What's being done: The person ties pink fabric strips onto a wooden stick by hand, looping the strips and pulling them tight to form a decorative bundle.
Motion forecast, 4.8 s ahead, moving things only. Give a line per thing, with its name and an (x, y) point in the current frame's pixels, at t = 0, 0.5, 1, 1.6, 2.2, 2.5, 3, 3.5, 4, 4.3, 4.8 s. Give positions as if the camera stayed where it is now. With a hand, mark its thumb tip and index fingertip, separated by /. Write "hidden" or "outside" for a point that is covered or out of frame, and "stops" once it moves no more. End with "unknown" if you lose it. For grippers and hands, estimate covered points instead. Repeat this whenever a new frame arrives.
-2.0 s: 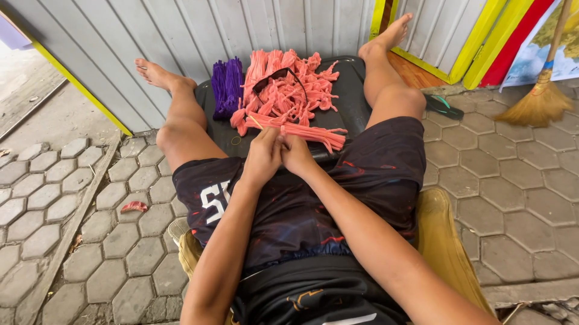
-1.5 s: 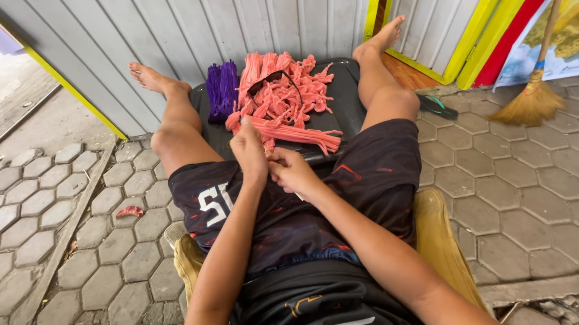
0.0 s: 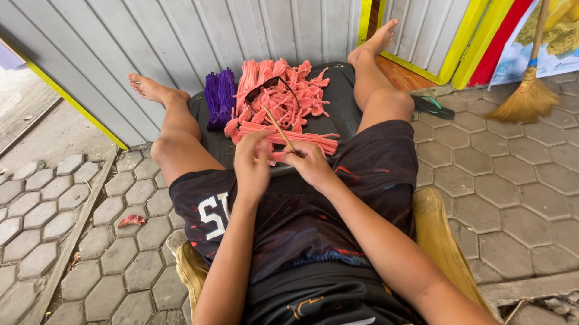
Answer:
thin wooden stick: (281, 133) (302, 119) (290, 125) (277, 112) (292, 124) (292, 123) (404, 87) (289, 132) (289, 133) (287, 141) (286, 139)
pink pipe cleaner strip: hidden hidden hidden hidden hidden (295, 137) (414, 55) (257, 104) (269, 104) (257, 117) (272, 103)
twisted pink pipe cleaner piece: (279, 157) (327, 138) hidden hidden hidden hidden (317, 148) stops
bundle of straight pink pipe cleaners: (289, 138) (289, 138) (289, 138) (290, 138) (287, 145) (287, 147) (283, 150) (279, 159) stops
left hand: (264, 146)/(273, 140) (297, 154)/(297, 157) (291, 144)/(291, 158) (277, 135)/(280, 143) (296, 159)/(296, 157) (294, 163)/(293, 160) (293, 161)/(292, 161) (265, 133)/(269, 130) (278, 142)/(276, 134) (279, 144)/(276, 136) (255, 142)/(257, 140)
right hand: (281, 156)/(284, 160) (300, 146)/(301, 155) (289, 140)/(297, 156) (285, 125)/(291, 135) (298, 140)/(298, 143) (300, 137)/(301, 140) (381, 96)/(379, 93) (283, 143)/(285, 150) (284, 156)/(284, 155) (283, 159)/(288, 160) (284, 149)/(284, 153)

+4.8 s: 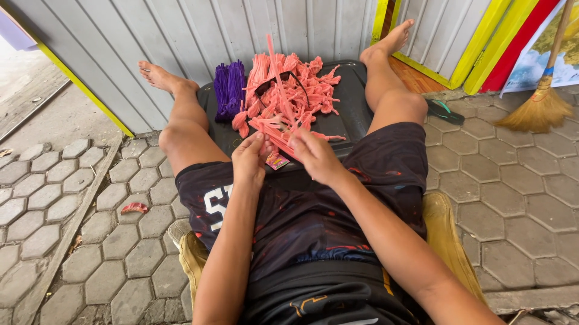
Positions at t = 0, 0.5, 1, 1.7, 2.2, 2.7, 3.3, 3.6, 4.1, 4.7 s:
thin wooden stick: (293, 132) (286, 133) (278, 134) (280, 147) (284, 161) (263, 142) (284, 164) (299, 174) (312, 169) (309, 165)
pink pipe cleaner strip: (281, 95) (257, 126) (264, 120) (265, 143) (267, 144) (252, 136) (278, 150) (306, 166) (316, 170) (317, 160)
left hand: (261, 135)/(263, 133) (280, 139)/(282, 135) (289, 146)/(290, 141) (291, 149)/(293, 149) (289, 143)/(293, 150) (266, 135)/(273, 141) (279, 144)/(278, 157) (306, 161)/(294, 172) (316, 170)/(308, 174) (331, 182)/(313, 167)
right hand: (291, 142)/(291, 146) (296, 141)/(298, 147) (297, 141)/(290, 130) (294, 147)/(289, 142) (294, 147)/(290, 146) (309, 141)/(305, 134) (328, 118)/(328, 117) (324, 123)/(322, 115) (306, 133)/(304, 123) (336, 114)/(333, 113)

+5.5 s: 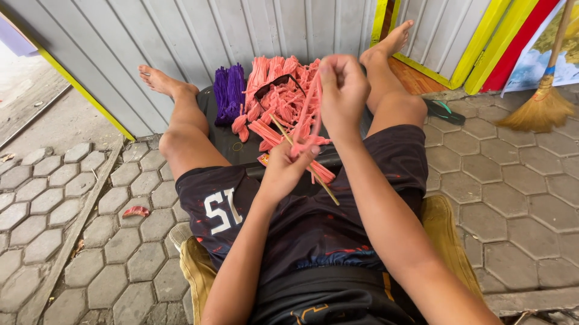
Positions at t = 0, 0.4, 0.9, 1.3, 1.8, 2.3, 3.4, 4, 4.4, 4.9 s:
thin wooden stick: (304, 160) (296, 150) (260, 159) (312, 128) (317, 127) (347, 120) (288, 151) (293, 182) (300, 129) (298, 139)
pink pipe cleaner strip: (308, 116) (308, 106) (222, 113) (309, 123) (306, 135) (337, 118) (309, 146) (321, 137) (311, 141) (318, 142)
left hand: (316, 147)/(299, 161) (295, 136)/(297, 152) (224, 131)/(236, 140) (288, 140)/(295, 153) (303, 150)/(306, 156) (310, 141)/(303, 147) (294, 154)/(299, 165) (291, 158)/(288, 173) (286, 160)/(282, 163) (289, 158)/(286, 159)
right hand: (330, 58)/(327, 65) (333, 64)/(331, 67) (275, 170)/(268, 168) (292, 138)/(290, 138) (298, 142)/(305, 147) (314, 125)/(315, 132) (300, 149)/(291, 148) (298, 158)/(302, 163) (291, 157)/(297, 162) (295, 155)/(300, 162)

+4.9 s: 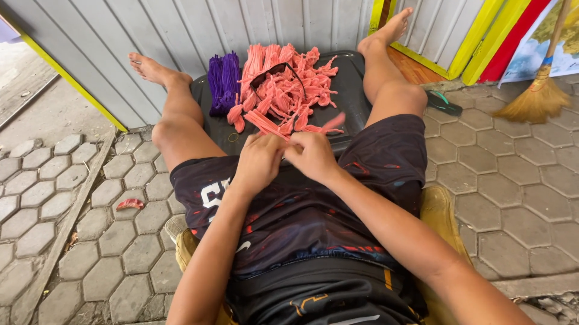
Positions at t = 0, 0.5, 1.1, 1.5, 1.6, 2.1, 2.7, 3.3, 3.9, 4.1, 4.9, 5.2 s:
thin wooden stick: (294, 129) (286, 167) (289, 137) (283, 156) (292, 153) (273, 127) (298, 109) (291, 113) (280, 198) (305, 131) (296, 187) (284, 188)
pink pipe cleaner strip: (315, 132) (320, 129) (304, 136) (298, 144) (301, 134) (249, 110) (241, 129) (242, 131) (282, 156) (296, 144) (296, 159) (286, 155)
left hand: (284, 148)/(282, 149) (284, 153)/(287, 155) (280, 149)/(284, 145) (289, 157)/(285, 156) (287, 153)/(284, 151) (269, 123)/(266, 126) (238, 125)/(237, 128) (239, 126)/(237, 130) (285, 135)/(283, 138) (294, 144)/(296, 148) (303, 164)/(298, 166) (290, 151)/(287, 151)
right hand: (291, 145)/(296, 152) (291, 147)/(299, 155) (298, 139)/(295, 137) (297, 140)/(292, 139) (302, 132)/(296, 131) (280, 140)/(285, 149) (307, 131)/(300, 133) (304, 129)/(299, 139) (287, 190)/(294, 198) (317, 126)/(317, 137) (299, 187)/(305, 189) (317, 173)/(323, 186)

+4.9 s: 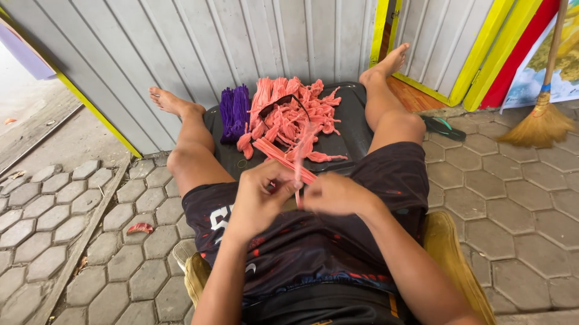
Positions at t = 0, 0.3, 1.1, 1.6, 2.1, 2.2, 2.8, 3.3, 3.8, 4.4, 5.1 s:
thin wooden stick: (299, 205) (286, 206) hidden hidden (274, 154) (277, 150) (285, 156) (296, 162) (315, 183) (300, 202) (351, 185)
pink pipe cleaner strip: (298, 178) (288, 174) (290, 164) (297, 184) (286, 161) (287, 160) (276, 172) (289, 168) (296, 174) (275, 194) (312, 178)
left hand: (303, 182)/(298, 184) (291, 170)/(289, 171) (300, 169)/(297, 169) (292, 177)/(295, 175) (290, 159)/(291, 160) (290, 155)/(288, 155) (294, 162)/(291, 160) (297, 168)/(298, 165) (294, 184)/(293, 180) (260, 166)/(255, 150) (265, 158)/(268, 160)
right hand: (301, 205)/(307, 207) (317, 191)/(322, 203) (319, 178)/(323, 193) (312, 188)/(318, 203) (310, 169)/(313, 179) (305, 168)/(302, 177) (310, 165)/(306, 179) (308, 169)/(305, 168) (290, 190)/(293, 190) (283, 211)/(294, 210) (326, 189)/(331, 193)

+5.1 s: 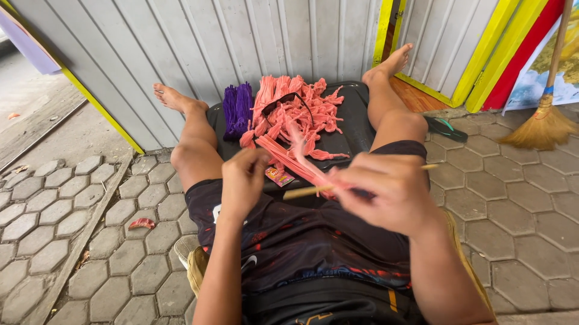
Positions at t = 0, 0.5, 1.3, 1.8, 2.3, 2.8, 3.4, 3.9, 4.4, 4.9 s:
thin wooden stick: (355, 182) (347, 196) (349, 171) (353, 187) (364, 186) (365, 172) (349, 181) (319, 216) (329, 199) (354, 213)
pink pipe cleaner strip: (317, 175) (319, 195) (334, 191) (324, 197) (326, 196) (332, 176) (317, 190) (298, 223) (305, 205) (335, 225)
left hand: (270, 157)/(273, 159) (262, 162)/(269, 149) (334, 225)/(335, 225) (306, 236)/(305, 236) (289, 200)/(299, 184) (297, 200)/(305, 193) (301, 213)/(308, 210) (282, 204)/(283, 210) (291, 197)/(287, 203) (320, 223)/(319, 226)
right hand: (330, 186)/(335, 190) (331, 206)/(340, 210) (328, 173)/(332, 182) (326, 192)/(320, 201) (335, 188)/(330, 184) (338, 174)/(335, 175) (320, 190)/(321, 190) (300, 218)/(300, 218) (306, 205)/(304, 204) (332, 232)/(339, 238)

